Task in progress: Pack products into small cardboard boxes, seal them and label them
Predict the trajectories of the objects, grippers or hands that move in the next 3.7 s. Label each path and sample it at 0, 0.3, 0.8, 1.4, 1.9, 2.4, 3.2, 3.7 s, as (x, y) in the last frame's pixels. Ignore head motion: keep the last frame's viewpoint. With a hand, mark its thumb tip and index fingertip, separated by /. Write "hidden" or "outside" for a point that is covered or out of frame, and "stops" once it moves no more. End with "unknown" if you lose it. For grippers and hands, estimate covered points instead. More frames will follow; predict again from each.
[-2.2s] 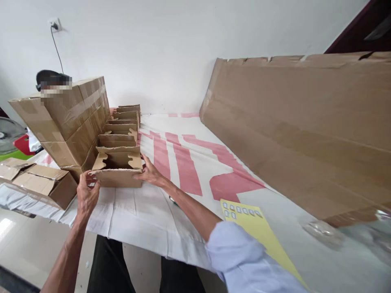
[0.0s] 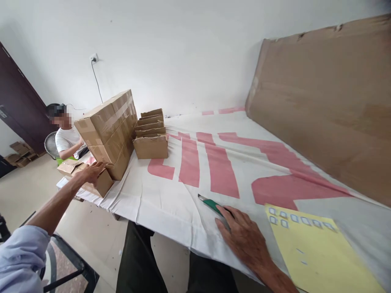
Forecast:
small taped cardboard box: (97, 181) (95, 179) (119, 192) (146, 195) (165, 199) (173, 200) (165, 201) (162, 206)
left hand: (98, 188)/(109, 166) (93, 186)/(104, 167) (130, 194)/(135, 175) (121, 202)/(120, 175) (144, 216)/(134, 181) (151, 221)/(137, 186) (162, 230)/(149, 187) (164, 224)/(154, 185)
right hand: (219, 218)/(214, 207) (220, 216)/(214, 206) (221, 216)/(216, 206) (223, 218)/(217, 207) (224, 220)/(218, 209) (221, 219)/(220, 209) (163, 198)/(157, 191) (157, 201)/(157, 202)

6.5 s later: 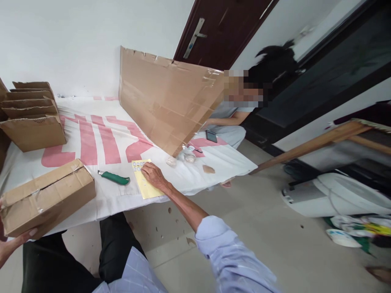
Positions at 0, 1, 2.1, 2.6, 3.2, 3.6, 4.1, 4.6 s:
small taped cardboard box: (49, 199) (52, 207) (56, 211) (59, 213) (54, 215) (52, 217) (52, 217) (58, 214)
green utility knife: (114, 177) (111, 178) (109, 185) (73, 202) (51, 227) (51, 227) (51, 227) (109, 188)
left hand: (38, 224)/(15, 193) (27, 238)/(5, 208) (22, 235)/(25, 211) (29, 235)/(25, 219) (29, 236)/(25, 213) stops
right hand: (142, 170)/(141, 175) (116, 185)/(114, 180) (115, 185)/(113, 181) (84, 188)/(80, 190) (62, 203)/(59, 209) (52, 211)/(46, 217) (54, 213)/(46, 215) (116, 188)/(118, 186)

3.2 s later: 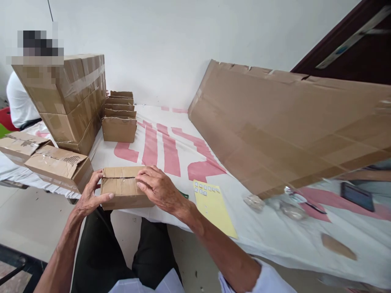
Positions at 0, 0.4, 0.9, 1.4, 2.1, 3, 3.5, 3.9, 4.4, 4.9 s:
green utility knife: (184, 195) (184, 195) (184, 195) (171, 189) (140, 177) (178, 169) (172, 192) (174, 190) (177, 188) (177, 188)
right hand: (138, 181)/(134, 185) (128, 184)/(123, 186) (129, 186)/(124, 185) (172, 193)/(175, 191) (143, 177)/(142, 179) (178, 169)/(176, 171) (170, 176)/(165, 175) (135, 180)/(137, 184) (129, 180)/(129, 183) (127, 178)/(126, 184)

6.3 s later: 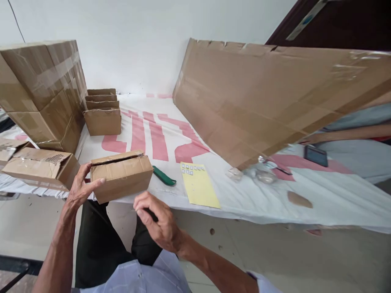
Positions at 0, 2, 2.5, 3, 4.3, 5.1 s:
crumpled ball of clear tape: (235, 174) (238, 164) (236, 168) (191, 190) (127, 272) (144, 288)
right hand: (139, 209)/(136, 215) (241, 161)/(245, 161) (234, 164)/(243, 166) (198, 189)/(203, 189) (137, 238)/(148, 241) (152, 250)/(145, 239)

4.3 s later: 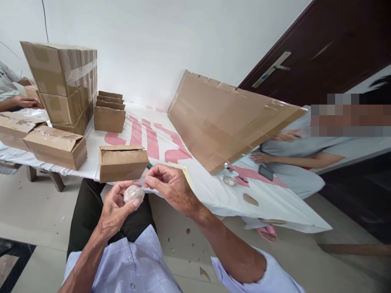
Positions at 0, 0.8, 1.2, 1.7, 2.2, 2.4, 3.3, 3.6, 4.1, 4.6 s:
crumpled ball of clear tape: (134, 195) (151, 195) (178, 184) (217, 168) hidden hidden (200, 159) stops
left hand: (140, 199)/(135, 185) (143, 204)/(137, 185) (162, 185)/(158, 172) unknown
right hand: (142, 178)/(147, 184) (150, 186)/(144, 188) (165, 185)/(157, 180) (215, 160)/(208, 168) unknown

